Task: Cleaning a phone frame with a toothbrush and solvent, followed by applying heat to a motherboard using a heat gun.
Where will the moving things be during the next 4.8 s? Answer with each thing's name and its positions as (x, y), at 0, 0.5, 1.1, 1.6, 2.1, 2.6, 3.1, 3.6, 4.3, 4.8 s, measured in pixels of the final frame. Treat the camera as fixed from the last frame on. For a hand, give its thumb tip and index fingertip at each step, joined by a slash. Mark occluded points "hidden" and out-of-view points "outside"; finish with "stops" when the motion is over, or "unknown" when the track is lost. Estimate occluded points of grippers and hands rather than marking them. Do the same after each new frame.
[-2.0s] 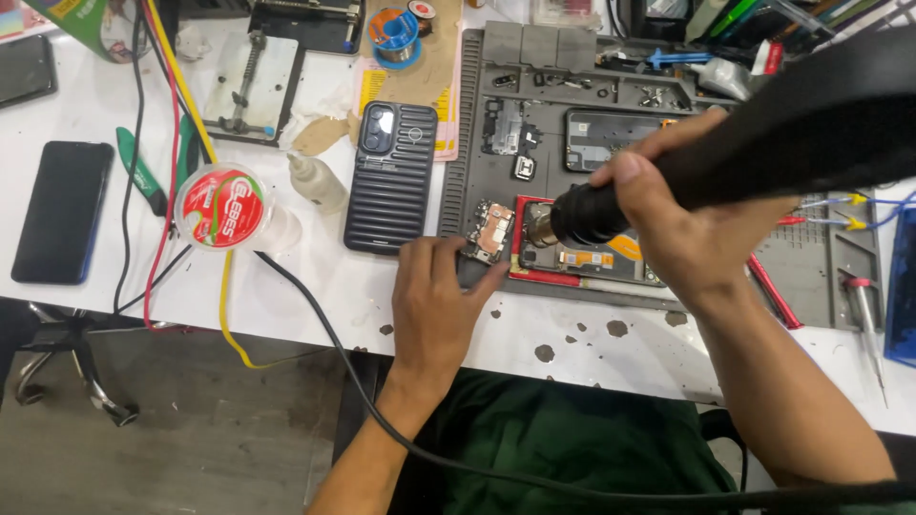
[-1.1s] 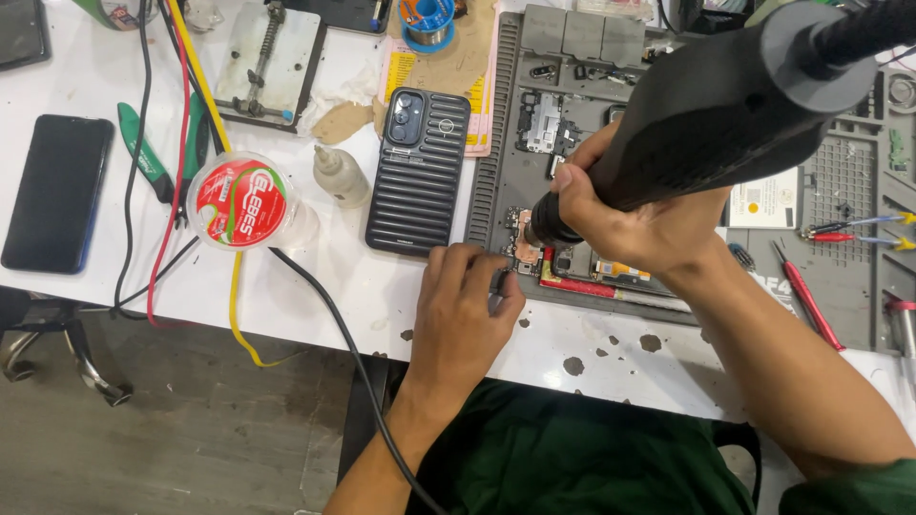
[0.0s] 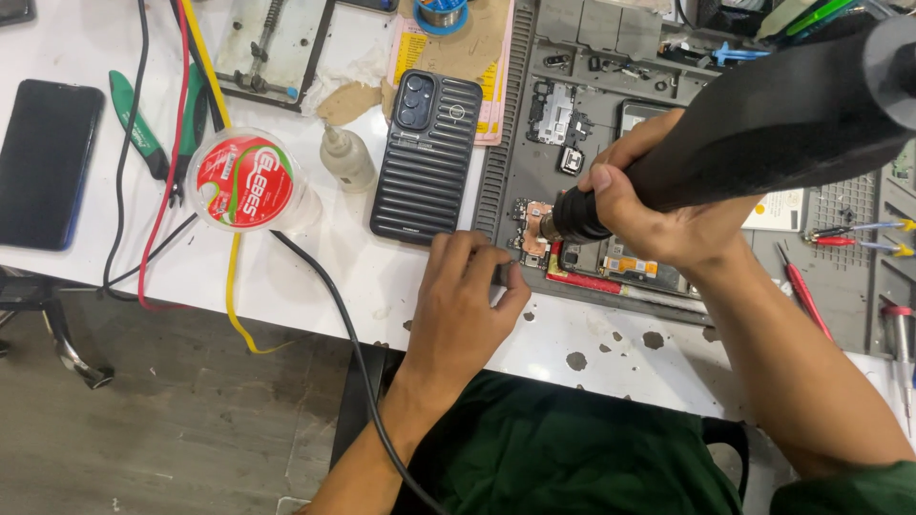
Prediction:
black heat gun: (744, 132) (737, 119) (732, 114) (711, 104) (701, 93) (693, 90) (716, 81) (721, 80) (735, 78) (736, 77)
right hand: (587, 172)/(593, 178) (584, 154)/(592, 166) (585, 144)/(597, 161) (565, 141)/(577, 156) (562, 124)/(577, 147) (557, 119)/(571, 145) (578, 103)/(589, 130) (580, 105)/(591, 132) (602, 106)/(609, 130) (602, 110)/(609, 137)

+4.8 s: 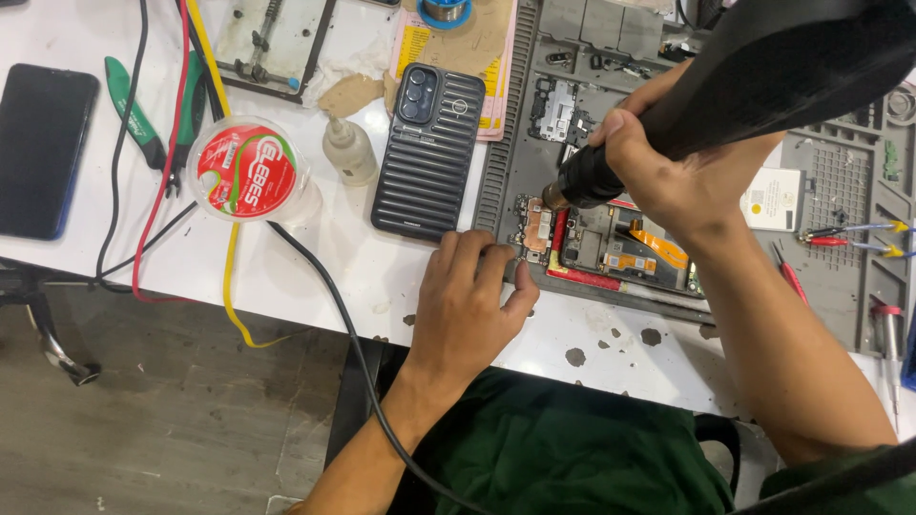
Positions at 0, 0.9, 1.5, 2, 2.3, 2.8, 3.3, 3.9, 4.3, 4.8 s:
black heat gun: (744, 74) (756, 74) (750, 79) (743, 89) (737, 84) (718, 82) (717, 102) (741, 101) (746, 102) (755, 110)
right hand: (609, 105)/(616, 133) (617, 100)/(621, 132) (608, 102)/(614, 133) (603, 115)/(607, 138) (598, 116)/(600, 138) (589, 111)/(592, 131) (576, 130)/(582, 151) (598, 130)/(604, 148) (600, 135)/(609, 150) (604, 142)/(613, 155)

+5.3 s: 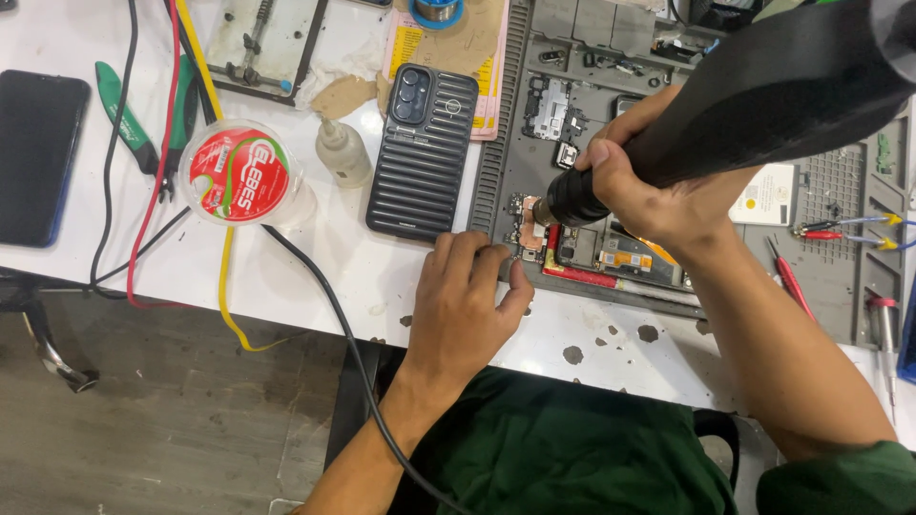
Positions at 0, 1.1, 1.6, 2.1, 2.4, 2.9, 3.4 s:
black heat gun: (737, 109) (716, 119) (735, 120) (740, 125) (732, 127) (717, 128) (737, 139)
right hand: (589, 144)/(593, 158) (567, 158)/(569, 167) (588, 158)/(593, 172) (586, 171)/(600, 173) (580, 171)/(591, 176) (559, 177)/(568, 187) (583, 184)/(595, 188)

